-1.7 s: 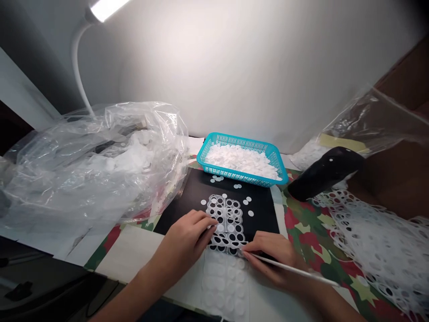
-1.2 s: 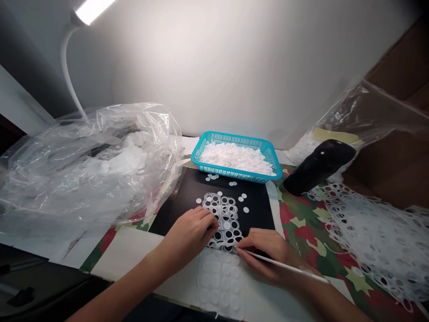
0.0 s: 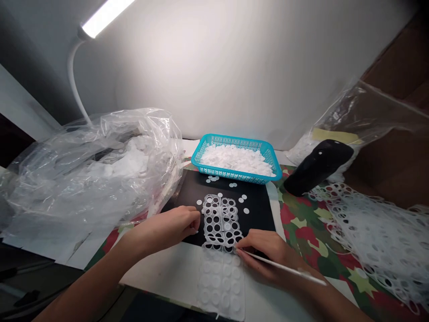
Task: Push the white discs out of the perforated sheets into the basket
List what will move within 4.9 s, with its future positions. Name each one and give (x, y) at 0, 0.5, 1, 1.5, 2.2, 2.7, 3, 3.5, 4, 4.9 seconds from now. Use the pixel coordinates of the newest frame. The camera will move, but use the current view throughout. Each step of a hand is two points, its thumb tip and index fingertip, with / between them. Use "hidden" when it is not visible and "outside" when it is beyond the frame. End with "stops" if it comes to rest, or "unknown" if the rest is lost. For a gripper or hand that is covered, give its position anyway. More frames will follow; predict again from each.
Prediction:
translucent perforated sheet with white discs: (221, 250) (221, 250) (223, 247) (235, 185) (235, 148) (242, 117) (238, 132) (203, 236) (199, 229) (200, 221)
white-handled tweezers: (280, 266) (279, 267) (280, 269) (327, 245) (316, 232) (310, 231) (310, 230) (307, 226) (302, 225) (288, 234)
left hand: (196, 225)/(191, 235) (199, 197)/(198, 203) (214, 243)/(215, 229) (237, 162)/(233, 166) (240, 119)/(238, 121) (244, 74)/(243, 74) (251, 93)/(240, 99) (211, 216)/(203, 222) (211, 202)/(209, 199) (206, 249)/(217, 230)
right hand: (243, 253)/(238, 254) (243, 253)/(238, 255) (244, 250)/(237, 250) (283, 214)/(282, 217) (274, 207)/(273, 212) (271, 209)/(269, 214) (272, 208)/(270, 213) (272, 205)/(269, 212) (266, 206)/(264, 213) (254, 218)/(249, 219)

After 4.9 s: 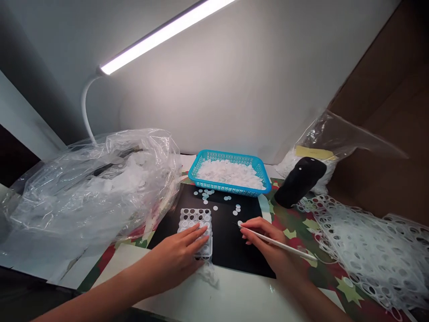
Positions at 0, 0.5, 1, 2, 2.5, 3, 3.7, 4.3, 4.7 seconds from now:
translucent perforated sheet with white discs: (197, 234) (205, 240) (209, 240) (208, 241) (209, 242) (208, 243) (210, 245) stops
white-handled tweezers: (277, 243) (267, 248) (246, 249) (236, 246) (254, 234) (254, 232) (233, 253) stops
left hand: (202, 261)/(213, 242) (206, 259)/(219, 251) (210, 256)/(216, 238) (207, 249)/(215, 236) (207, 250)/(216, 237) (207, 249)/(215, 237) (208, 251)/(215, 241) (206, 250)/(216, 238) (205, 255)/(215, 243)
right hand: (246, 229)/(243, 230) (239, 236)/(236, 235) (224, 237)/(214, 234) (225, 236)/(216, 231) (231, 231)/(225, 226) (228, 232)/(224, 229) (225, 244)/(216, 239) (222, 239)/(215, 236) (221, 239)/(217, 238)

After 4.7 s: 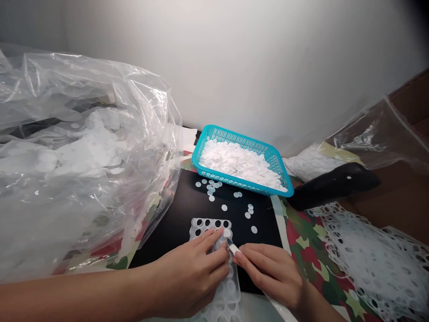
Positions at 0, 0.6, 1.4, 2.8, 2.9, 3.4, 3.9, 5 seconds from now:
translucent perforated sheet with white discs: (227, 270) (226, 270) (226, 271) (218, 263) (218, 261) (221, 263) stops
white-handled tweezers: (264, 288) (271, 278) (285, 249) (260, 295) (257, 295) (265, 289) (260, 293) (259, 292)
left hand: (218, 283)/(230, 262) (220, 285)/(232, 261) (220, 283)/(232, 260) (220, 298)/(229, 280) (221, 296)/(229, 278) (223, 293)/(231, 272) (221, 294)/(228, 276) (220, 296)/(227, 277)
right hand: (242, 262)/(236, 260) (247, 247)/(240, 240) (257, 221)/(251, 218) (245, 280)/(242, 284) (245, 279)/(240, 285) (252, 276)/(246, 280) (247, 279)/(242, 277) (245, 278)/(240, 277)

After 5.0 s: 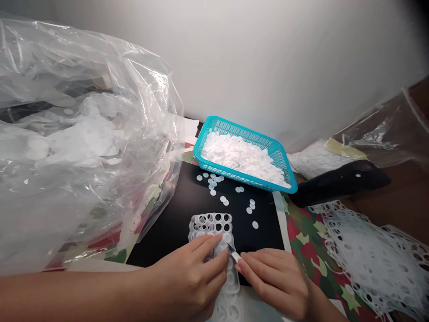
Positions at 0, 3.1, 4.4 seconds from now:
translucent perforated sheet with white discs: (223, 259) (216, 254) (216, 254)
right hand: (246, 274)/(241, 272) (236, 271)/(233, 272) (242, 269)/(236, 269)

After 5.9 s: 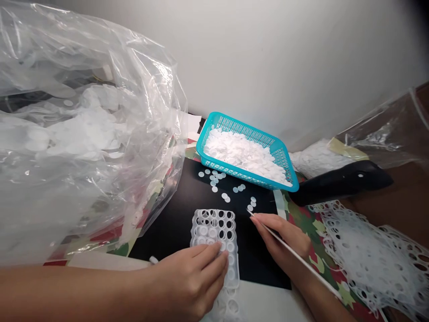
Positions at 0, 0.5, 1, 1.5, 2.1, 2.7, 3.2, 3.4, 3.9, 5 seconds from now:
translucent perforated sheet with white discs: (219, 252) (217, 250) (216, 267) (216, 267) (217, 267) (218, 274) (256, 264) (283, 248) (244, 238) (227, 224)
white-handled tweezers: (292, 252) (288, 253) (312, 252) (320, 245) (289, 237) (284, 232) (365, 243) outside (343, 255) (306, 255)
left hand: (218, 287)/(227, 270) (224, 299)/(230, 290) (140, 256)/(146, 268) unknown
right hand: (256, 223)/(254, 221) (251, 229)/(248, 229) (273, 224)/(271, 224) (283, 223)/(278, 221) (259, 242)/(258, 241) (254, 245)/(253, 236) (327, 238)/(312, 231) (381, 227)/(355, 221) (305, 247)/(297, 246) (265, 251)/(260, 249)

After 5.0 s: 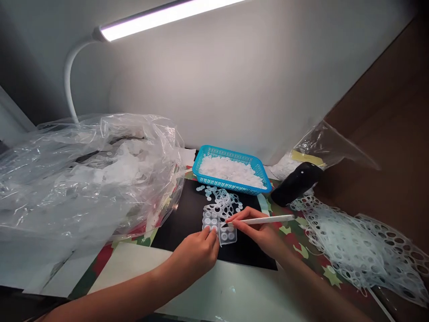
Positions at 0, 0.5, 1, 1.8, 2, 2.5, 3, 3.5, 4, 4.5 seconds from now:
translucent perforated sheet with white discs: (221, 221) (221, 231) (221, 223) (221, 223) (221, 223) (221, 228) stops
white-handled tweezers: (260, 220) (249, 194) (254, 248) (236, 252) (230, 252) (236, 242) (246, 229) (236, 249) (242, 246) (233, 250)
left hand: (208, 244)/(219, 240) (210, 262)/(221, 258) (236, 289)/(230, 250) (222, 271)/(219, 248) (213, 261)/(219, 248) (218, 269)/(221, 247) (219, 269)/(221, 245) (226, 275)/(221, 244) stops
right hand: (236, 221)/(236, 224) (229, 193)/(232, 198) (228, 236)/(222, 233) (221, 239)/(212, 232) (220, 240)/(210, 235) (222, 222)/(215, 213) (225, 219)/(216, 214) (226, 239)/(215, 234) (235, 236)/(223, 223) (227, 243)/(217, 241)

